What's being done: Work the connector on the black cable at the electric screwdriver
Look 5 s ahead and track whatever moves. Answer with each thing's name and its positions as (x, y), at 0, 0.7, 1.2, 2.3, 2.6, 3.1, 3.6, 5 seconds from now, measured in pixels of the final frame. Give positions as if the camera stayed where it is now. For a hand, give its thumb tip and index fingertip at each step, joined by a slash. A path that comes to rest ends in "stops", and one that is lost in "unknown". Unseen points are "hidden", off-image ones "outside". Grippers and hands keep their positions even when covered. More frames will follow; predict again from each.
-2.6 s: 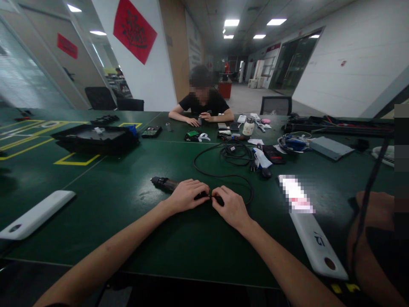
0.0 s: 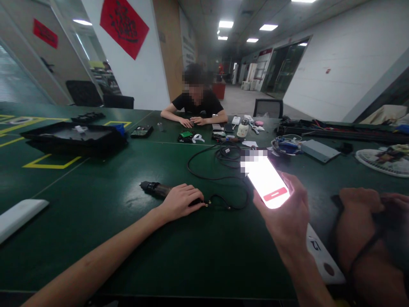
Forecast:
smartphone with lit screen: (267, 180) (281, 176) (290, 193) (293, 168) (293, 168) (289, 172) (283, 189) (283, 189)
left hand: (204, 204)/(202, 200) (203, 205)/(203, 200) (201, 204)/(203, 199) (200, 201)/(202, 196) (200, 201)/(202, 196) (200, 201)/(202, 196) (199, 201)/(202, 196) (199, 197)/(200, 193)
right hand: (259, 189)/(285, 169) (275, 187)/(293, 174) (237, 196)/(231, 187) (282, 173)/(312, 162) (283, 173)/(313, 163) (279, 177)/(305, 167) (249, 191)/(248, 177) (208, 197)/(204, 193)

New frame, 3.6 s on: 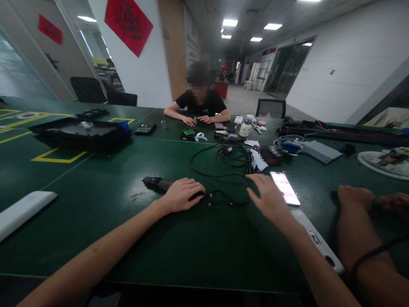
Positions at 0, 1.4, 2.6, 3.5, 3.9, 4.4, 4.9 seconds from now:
right hand: (251, 189)/(250, 176) (210, 193)/(207, 190) (210, 192)/(206, 191) (210, 191)/(206, 190) (210, 191)/(206, 189) (210, 189)/(208, 185) (267, 162)/(273, 159)

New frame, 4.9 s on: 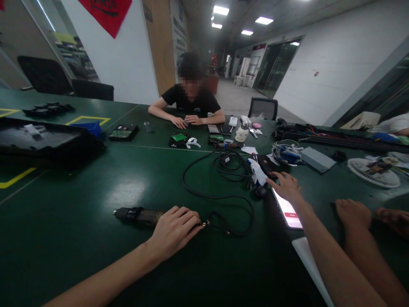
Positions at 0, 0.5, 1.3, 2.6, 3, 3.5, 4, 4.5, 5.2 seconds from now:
right hand: (269, 176)/(274, 172) (269, 174)/(271, 172) (208, 235)/(204, 231) (208, 224)/(203, 222) stops

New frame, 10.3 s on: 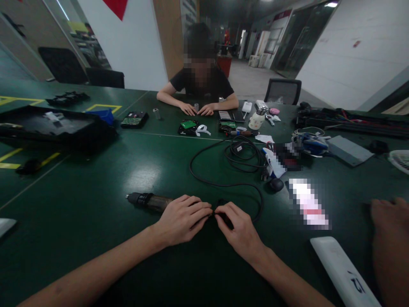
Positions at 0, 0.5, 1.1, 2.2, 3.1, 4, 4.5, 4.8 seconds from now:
left hand: (209, 218)/(213, 210) (209, 216)/(210, 209) (208, 216)/(212, 211) (205, 205)/(209, 198) (205, 206)/(214, 196) (205, 205)/(215, 194) stops
right hand: (219, 216)/(214, 215) (219, 216)/(214, 215) (219, 216)/(214, 214) (215, 204)/(212, 203) stops

